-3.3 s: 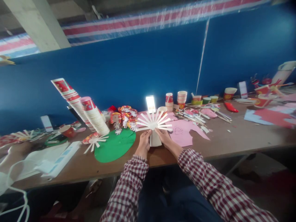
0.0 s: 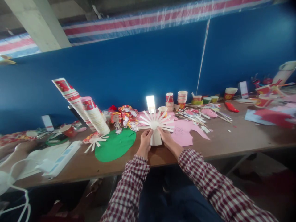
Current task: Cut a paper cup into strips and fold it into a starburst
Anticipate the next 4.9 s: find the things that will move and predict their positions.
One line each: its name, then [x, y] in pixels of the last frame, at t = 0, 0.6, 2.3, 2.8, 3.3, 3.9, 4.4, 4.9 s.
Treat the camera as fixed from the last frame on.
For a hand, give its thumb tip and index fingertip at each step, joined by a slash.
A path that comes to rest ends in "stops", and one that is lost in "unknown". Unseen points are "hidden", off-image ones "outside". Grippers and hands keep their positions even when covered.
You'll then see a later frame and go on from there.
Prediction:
left hand: [154, 129]/[153, 130] [156, 131]/[154, 130] [156, 131]/[154, 137] [151, 129]/[153, 131] [152, 129]/[153, 130] [150, 128]/[148, 128] [147, 128]/[147, 128] [151, 129]/[151, 131]
right hand: [158, 127]/[155, 128] [157, 127]/[155, 128] [159, 126]/[155, 130] [153, 130]/[151, 134] [153, 131]/[151, 132] [153, 131]/[152, 131] [154, 130]/[153, 132] [155, 128]/[152, 128]

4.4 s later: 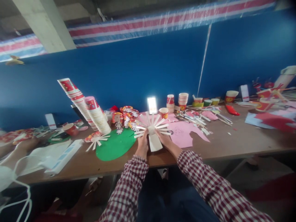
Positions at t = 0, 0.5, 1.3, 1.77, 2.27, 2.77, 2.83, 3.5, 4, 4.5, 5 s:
white paper cup starburst: [152, 128] [153, 126] [153, 126] [154, 126] [153, 127] [153, 127] [153, 127] [152, 127] [152, 127] [152, 125] [156, 118]
left hand: [148, 129]/[147, 129] [151, 130]/[152, 132] [152, 130]/[153, 132] [155, 131]/[154, 133] [153, 131]/[155, 132] [153, 130]/[155, 132] [153, 131]/[155, 132] [152, 130]/[153, 130] [154, 130]/[155, 132] [153, 128]/[154, 131] [156, 121]/[157, 124]
right hand: [154, 131]/[153, 132] [155, 129]/[153, 129] [153, 132]/[154, 130] [155, 130]/[155, 131] [154, 131]/[154, 130] [154, 131]/[155, 130] [154, 131]/[155, 131] [154, 132]/[154, 130] [155, 129]/[153, 129] [154, 128]/[152, 129] [159, 121]/[158, 123]

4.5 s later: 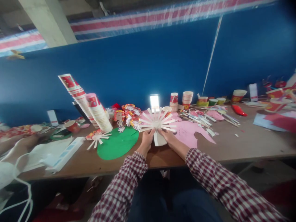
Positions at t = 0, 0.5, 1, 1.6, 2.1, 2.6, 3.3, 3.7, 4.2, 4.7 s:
white paper cup starburst: [156, 124] [160, 117] [161, 118] [162, 117] [159, 118] [158, 118] [158, 119] stops
left hand: [156, 128]/[157, 131] [159, 120]/[161, 123] [158, 120]/[161, 122] [162, 123]/[163, 123] [160, 121]/[160, 123] stops
right hand: [157, 128]/[156, 129] [162, 121]/[162, 122] [164, 121]/[163, 125] [165, 119]/[164, 124] [164, 119]/[161, 123] [162, 122]/[161, 124] [161, 123]/[159, 124] [161, 125]/[159, 127] stops

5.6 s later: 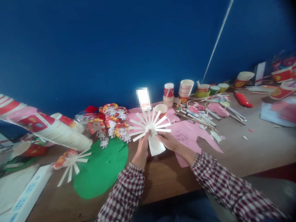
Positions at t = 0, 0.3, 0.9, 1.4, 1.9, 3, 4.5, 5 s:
white paper cup starburst: [150, 128] [151, 128] [151, 128] [151, 128] [151, 128] [151, 128] [138, 126] [160, 135]
right hand: [156, 135]/[153, 140] [156, 135]/[154, 140] [156, 136]/[153, 139] [156, 136]/[153, 139] [156, 136]/[152, 138] [155, 136]/[151, 137] [185, 113]/[178, 117] [169, 122]/[166, 125]

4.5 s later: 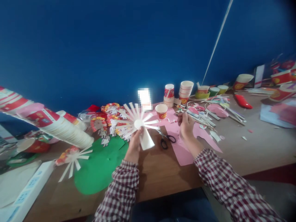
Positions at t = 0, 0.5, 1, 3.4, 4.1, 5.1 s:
white paper cup starburst: [139, 125] [160, 133] [155, 129] [153, 128] stops
left hand: [143, 128]/[144, 129] [162, 138]/[163, 136] [156, 134]/[158, 134] [155, 132]/[156, 131] [154, 132]/[155, 136] [153, 132]/[155, 133]
right hand: [185, 112]/[178, 117] [169, 121]/[166, 124] unknown

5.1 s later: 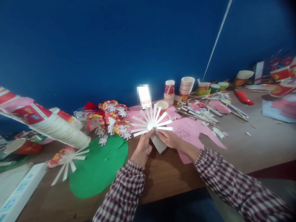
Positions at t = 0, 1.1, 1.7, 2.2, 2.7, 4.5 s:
white paper cup starburst: [152, 125] [149, 125] [148, 125] [147, 126] [147, 125] [146, 122]
left hand: [155, 129]/[156, 130] [152, 127]/[153, 129] [150, 127]/[151, 128] [150, 127]/[150, 128] stops
right hand: [155, 133]/[157, 139] [155, 135]/[159, 139] [154, 133]/[156, 138] [154, 133]/[156, 138] [155, 133]/[158, 139] [153, 146]/[149, 144]

